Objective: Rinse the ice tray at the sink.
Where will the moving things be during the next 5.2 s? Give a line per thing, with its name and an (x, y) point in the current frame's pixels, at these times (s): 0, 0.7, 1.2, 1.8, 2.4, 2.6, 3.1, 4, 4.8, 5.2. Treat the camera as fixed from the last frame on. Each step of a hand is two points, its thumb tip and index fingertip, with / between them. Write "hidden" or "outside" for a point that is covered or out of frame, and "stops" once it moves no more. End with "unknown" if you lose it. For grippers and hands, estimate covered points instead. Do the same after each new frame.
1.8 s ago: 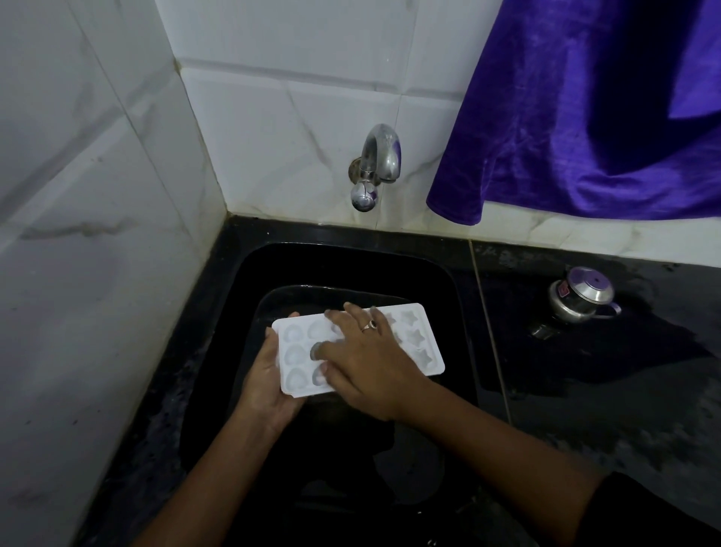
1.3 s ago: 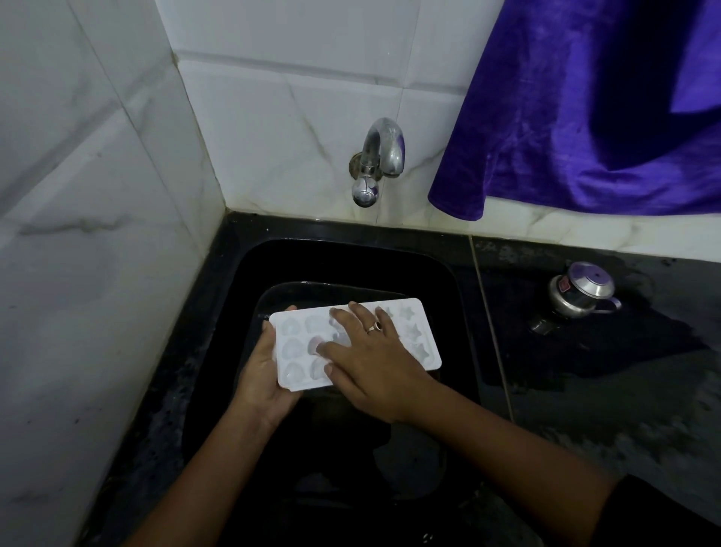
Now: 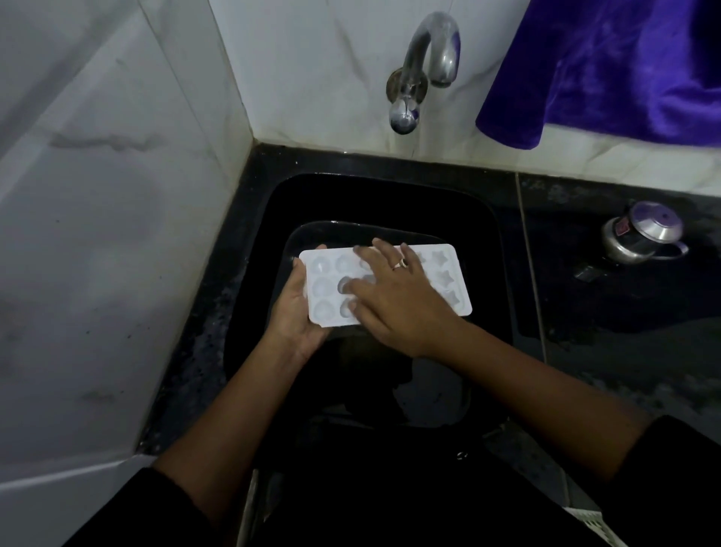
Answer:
left hand: (303, 258)/(344, 254) (294, 259)/(330, 250) (310, 259)/(346, 254) (314, 258)/(348, 255) (303, 255)/(335, 248) stops
right hand: (356, 295)/(351, 287) (359, 299)/(354, 286) (356, 300)/(358, 297) (357, 302)/(358, 296) (371, 298)/(370, 287) (374, 287)/(374, 284) (374, 297)/(369, 284) (371, 294)/(368, 285) stops

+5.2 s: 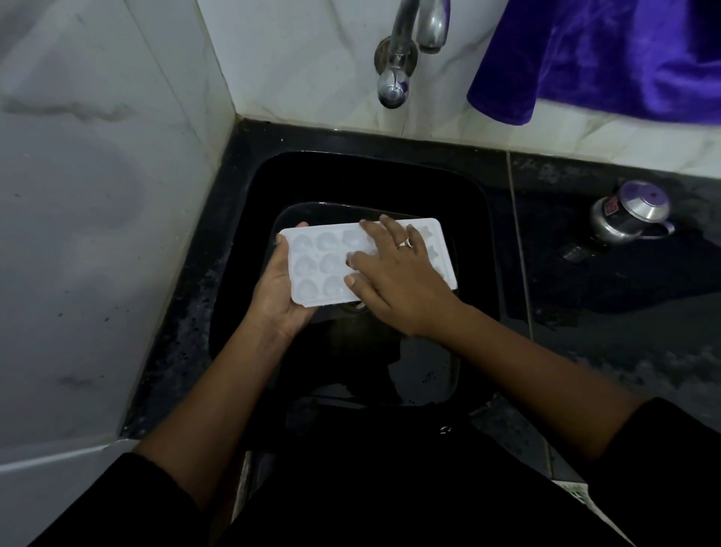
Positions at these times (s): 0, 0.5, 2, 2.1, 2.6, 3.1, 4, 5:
white plastic ice tray: (367, 262) (348, 250) (363, 258) (352, 254) (363, 256) (353, 254) (340, 249) (342, 254)
left hand: (283, 234)/(322, 226) (275, 227)/(316, 232) (283, 232)/(327, 229) (277, 229)/(322, 226) (278, 228)/(317, 227) (283, 228)/(318, 235) (263, 228)/(297, 227) (270, 228)/(311, 222)
right hand: (356, 273)/(355, 264) (376, 272)/(363, 247) (371, 262)/(371, 258) (374, 264)/(370, 255) (370, 260)/(372, 257) (374, 254)/(373, 253) (380, 268)/(374, 242) (383, 261)/(383, 249)

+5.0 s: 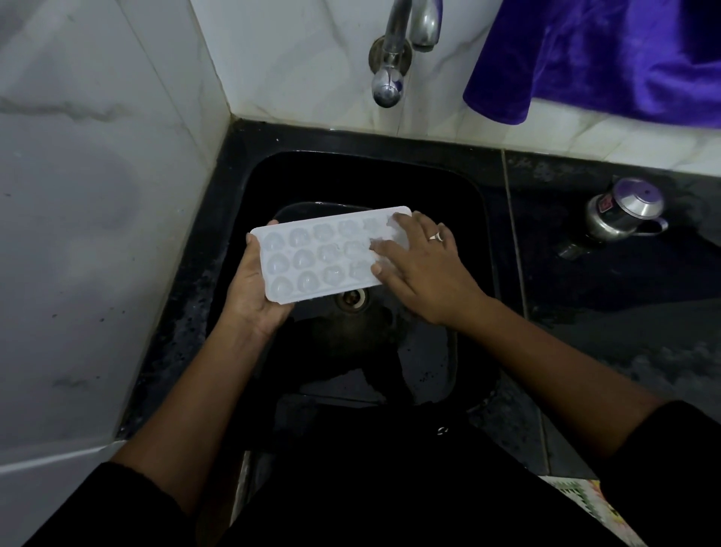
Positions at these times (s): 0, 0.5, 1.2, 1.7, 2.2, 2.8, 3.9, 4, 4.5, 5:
white plastic ice tray: (339, 254) (350, 260) (349, 261) (335, 258) (330, 251) (342, 259) (348, 271) (351, 267) (352, 248) (359, 260)
left hand: (266, 227)/(307, 222) (278, 233)/(323, 233) (268, 235)/(306, 229) (261, 233)/(297, 228) (259, 228)/(290, 233) (264, 233)/(306, 228) (269, 245)/(308, 240) (271, 241)/(310, 235) (283, 222)/(323, 217) (292, 231)/(327, 229)
right hand: (380, 260)/(380, 248) (375, 258)/(392, 259) (375, 272)/(388, 263) (382, 270)/(376, 247) (405, 261)/(398, 248) (391, 259)/(398, 250) (398, 266)/(408, 262) (396, 271)/(404, 258) (407, 248)/(405, 243) (410, 251)/(417, 259)

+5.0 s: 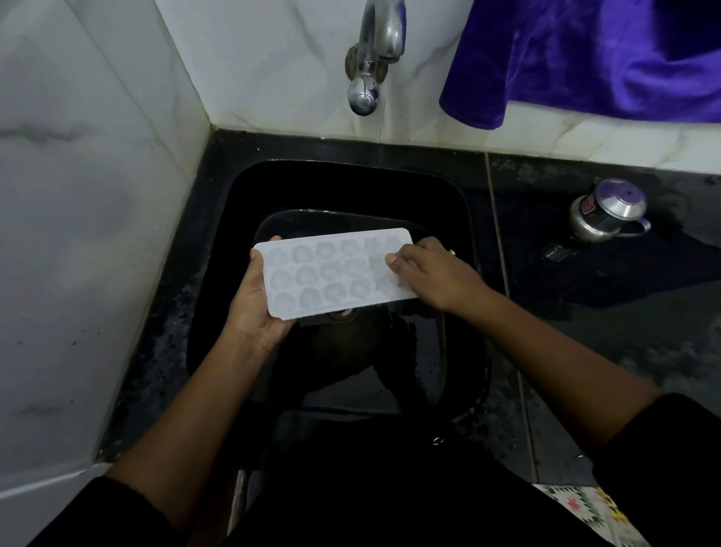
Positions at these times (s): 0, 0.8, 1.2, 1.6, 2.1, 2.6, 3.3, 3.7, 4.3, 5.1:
white plastic ice tray: (338, 272) (322, 256) (318, 265) (316, 267) (321, 273) (314, 257) (323, 261) stops
left hand: (269, 245)/(304, 241) (245, 240)/(279, 235) (243, 245)/(279, 237) (242, 246)/(275, 241) (244, 251)/(279, 244) (234, 251)/(265, 246) (247, 242)/(282, 238) (254, 239)/(291, 235) (249, 241)/(287, 235) (249, 243)/(287, 237)
right hand: (390, 261)/(399, 268) (378, 275)/(384, 265) (382, 279)/(381, 279) (381, 277)/(379, 286) (380, 277)/(384, 291) (379, 279)/(374, 253) (365, 291)/(369, 275) (369, 281)/(375, 270) (367, 285)/(373, 271) (363, 298)/(371, 278)

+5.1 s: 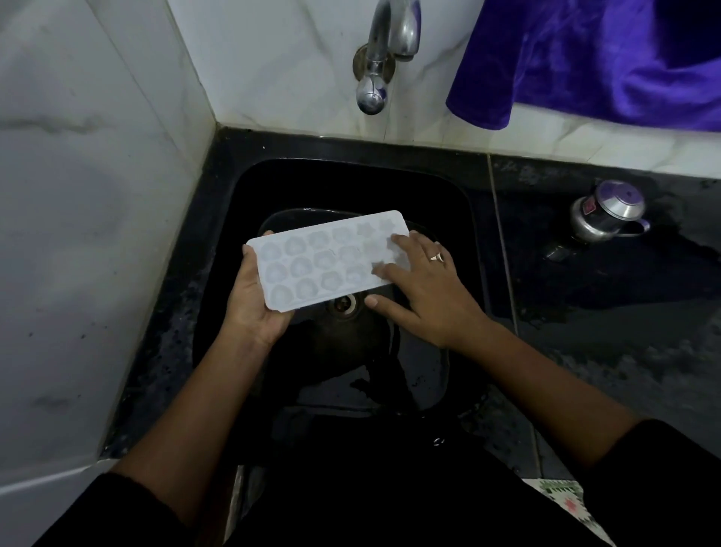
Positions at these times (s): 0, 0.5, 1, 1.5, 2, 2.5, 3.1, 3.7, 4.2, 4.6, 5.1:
white plastic ice tray: (332, 259) (330, 256) (345, 262) (340, 254) (338, 258) (350, 262) (347, 261) (346, 261) stops
left hand: (258, 239)/(296, 233) (251, 243)/(284, 234) (267, 238)/(308, 236) (267, 234)/(309, 230) (266, 233)/(303, 232) (279, 237)/(314, 239) (276, 237)/(314, 236) (276, 239)/(314, 236) (268, 237)/(304, 237) (277, 238)/(317, 238) (274, 240)/(306, 242)
right hand: (372, 294)/(379, 275) (371, 284)/(373, 262) (356, 303)/(362, 282) (354, 289)/(365, 277) (358, 299)/(364, 277) (355, 292)/(367, 284) (355, 292)/(366, 281) (358, 289)/(367, 281) (361, 300)/(363, 278) (360, 292)/(369, 279) (342, 307)/(348, 286)

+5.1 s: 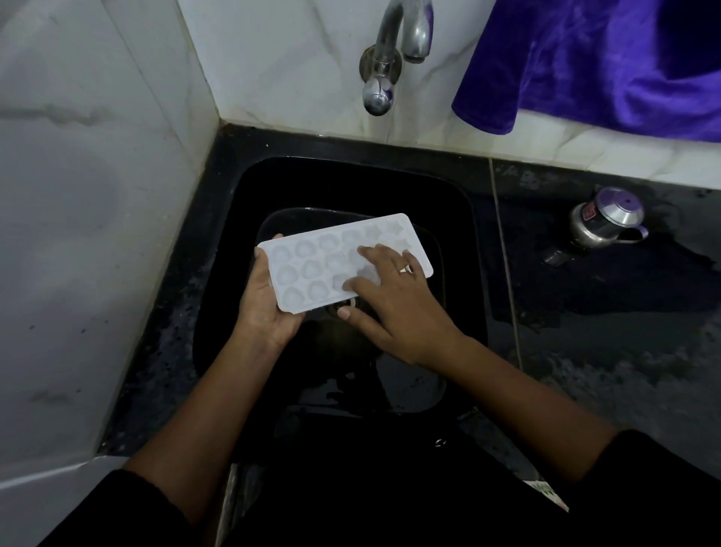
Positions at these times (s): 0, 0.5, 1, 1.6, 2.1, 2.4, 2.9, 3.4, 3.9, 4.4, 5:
white plastic ice tray: (344, 262) (357, 266) (348, 262) (348, 264) (353, 266) (357, 265) (355, 264) (352, 262) (358, 265) (351, 263) (351, 265)

